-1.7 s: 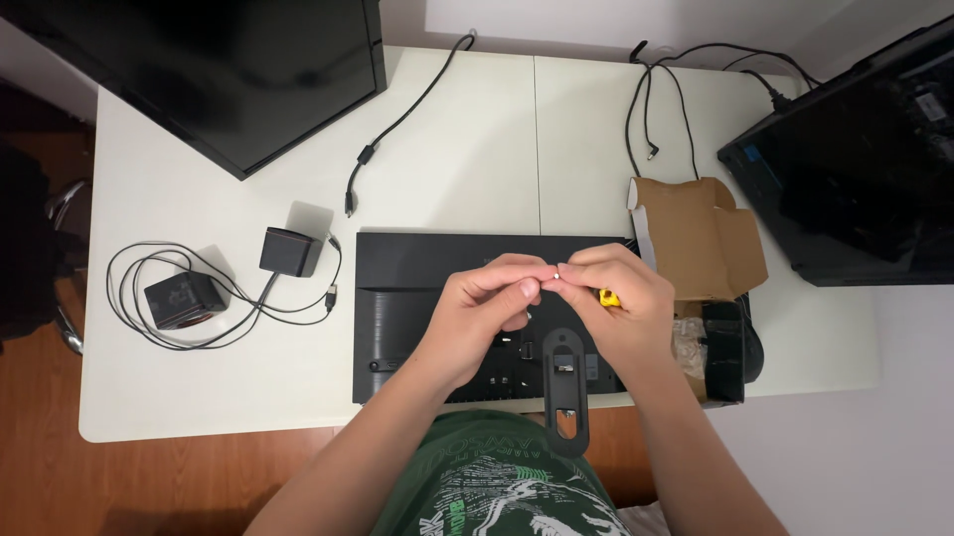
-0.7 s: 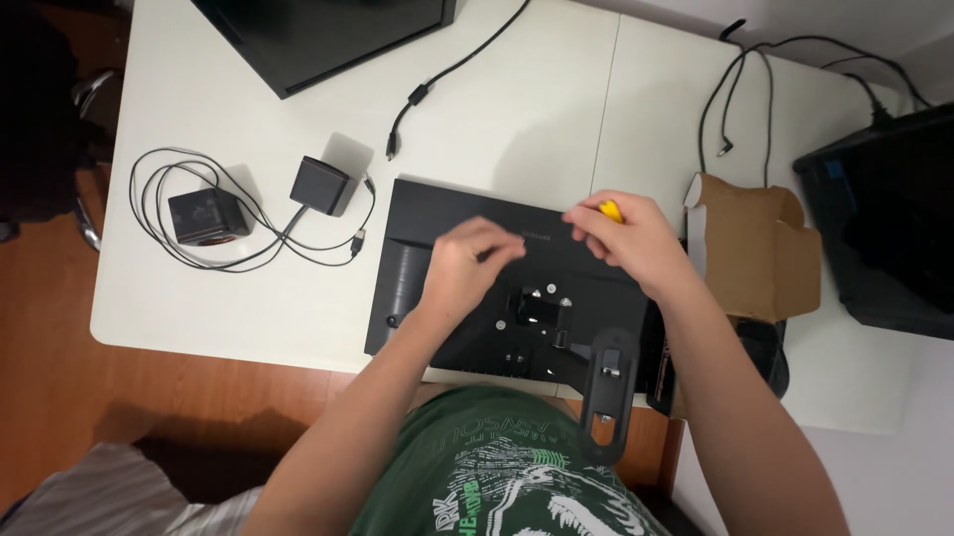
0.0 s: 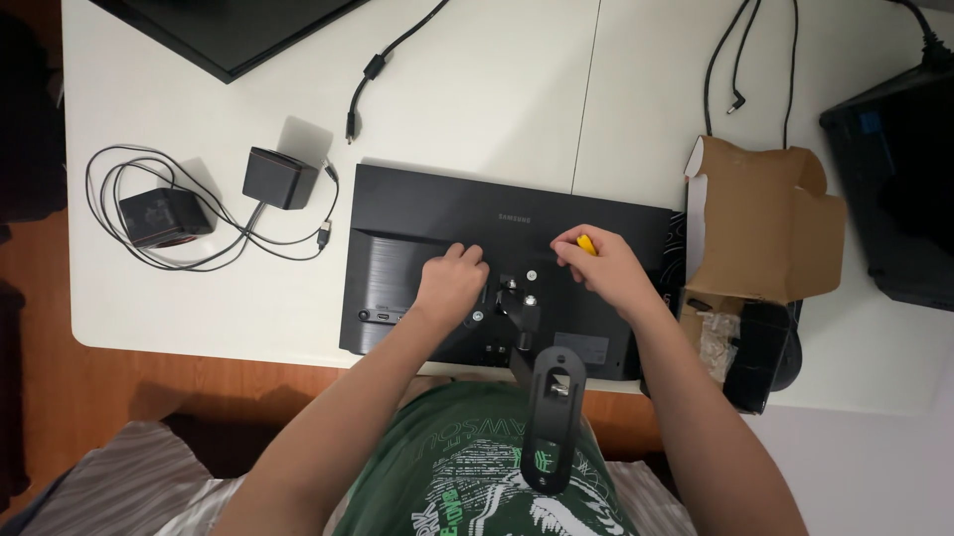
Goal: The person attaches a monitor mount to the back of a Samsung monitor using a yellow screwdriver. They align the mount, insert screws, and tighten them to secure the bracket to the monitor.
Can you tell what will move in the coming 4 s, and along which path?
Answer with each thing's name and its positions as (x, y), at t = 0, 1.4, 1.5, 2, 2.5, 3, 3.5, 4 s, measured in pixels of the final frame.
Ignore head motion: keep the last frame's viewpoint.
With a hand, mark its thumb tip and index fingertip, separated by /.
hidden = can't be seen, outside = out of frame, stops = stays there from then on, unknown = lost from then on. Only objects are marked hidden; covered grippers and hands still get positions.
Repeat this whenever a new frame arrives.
yellow screwdriver: (586, 246) (524, 269) (522, 270) (512, 274) (512, 278) (513, 278) (510, 274) (504, 271)
left hand: (471, 278)/(473, 279) (503, 276)/(499, 276) (501, 276)/(498, 276) (503, 286)/(502, 273) (504, 284)/(506, 274) (516, 289)/(514, 270) (503, 282)/(515, 251) (507, 278)/(510, 266)
right hand: (556, 247)/(553, 250) (533, 279)/(521, 267) (532, 279)/(521, 267) (507, 292)/(525, 274) (522, 287)/(506, 268) (516, 296)/(543, 271) (530, 277)/(520, 266) (502, 287)/(528, 261)

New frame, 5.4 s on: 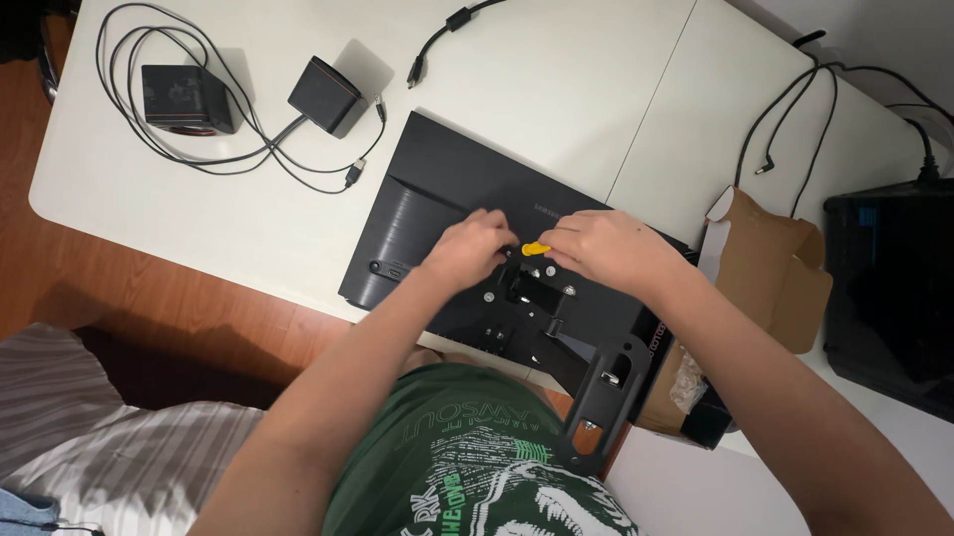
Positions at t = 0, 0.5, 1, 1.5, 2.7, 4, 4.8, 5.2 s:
right hand: (549, 257)/(549, 242) (548, 255)/(548, 240) (541, 263)/(551, 247) (523, 259)/(562, 247) (531, 261)/(535, 246) (535, 264)/(548, 255) (528, 265)/(563, 251) (537, 266)/(563, 255)

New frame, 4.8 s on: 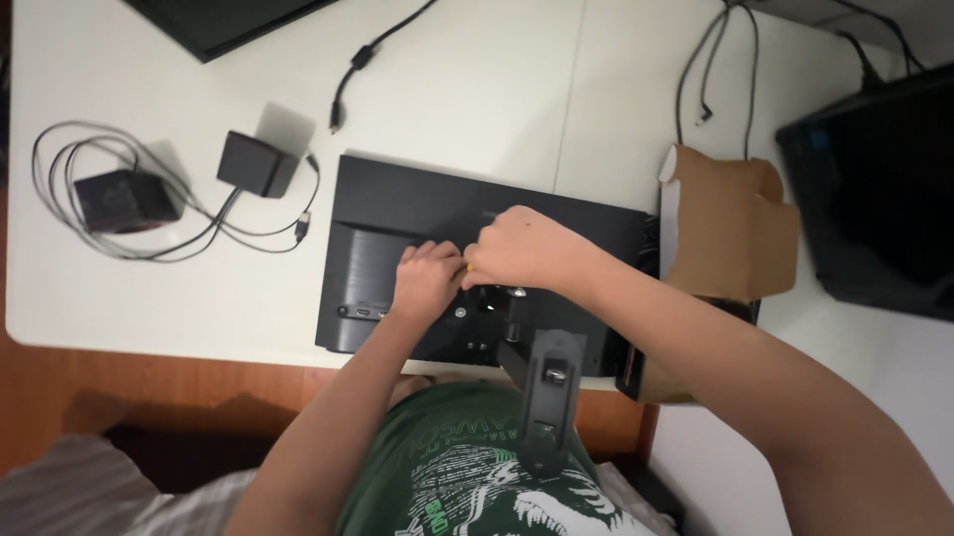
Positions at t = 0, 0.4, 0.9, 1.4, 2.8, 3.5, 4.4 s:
right hand: (469, 285)/(498, 262) (478, 283)/(500, 265) (476, 285)/(499, 266) (484, 270)/(488, 261) (472, 266)/(488, 257) (472, 272)/(493, 260) (483, 265)/(495, 261)

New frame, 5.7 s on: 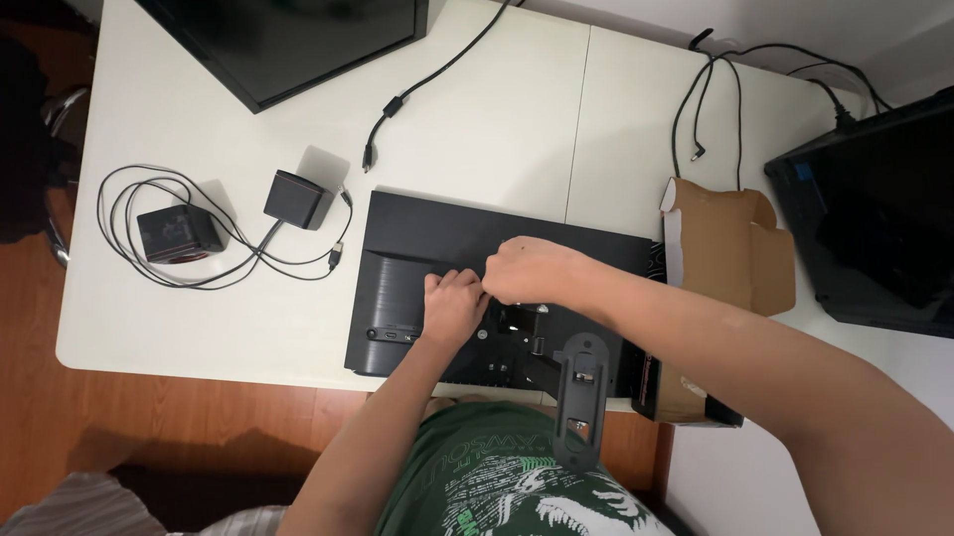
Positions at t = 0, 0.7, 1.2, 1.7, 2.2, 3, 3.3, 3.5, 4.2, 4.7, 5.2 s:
right hand: (513, 291)/(524, 291) (508, 309)/(505, 294) (505, 302)/(513, 300) (499, 294)/(508, 297) (509, 296)/(511, 292) (505, 298)/(513, 298) (502, 300)/(508, 299) (494, 302)/(496, 286) (510, 301)/(521, 302) (506, 302)/(518, 304) (538, 284)/(539, 280)

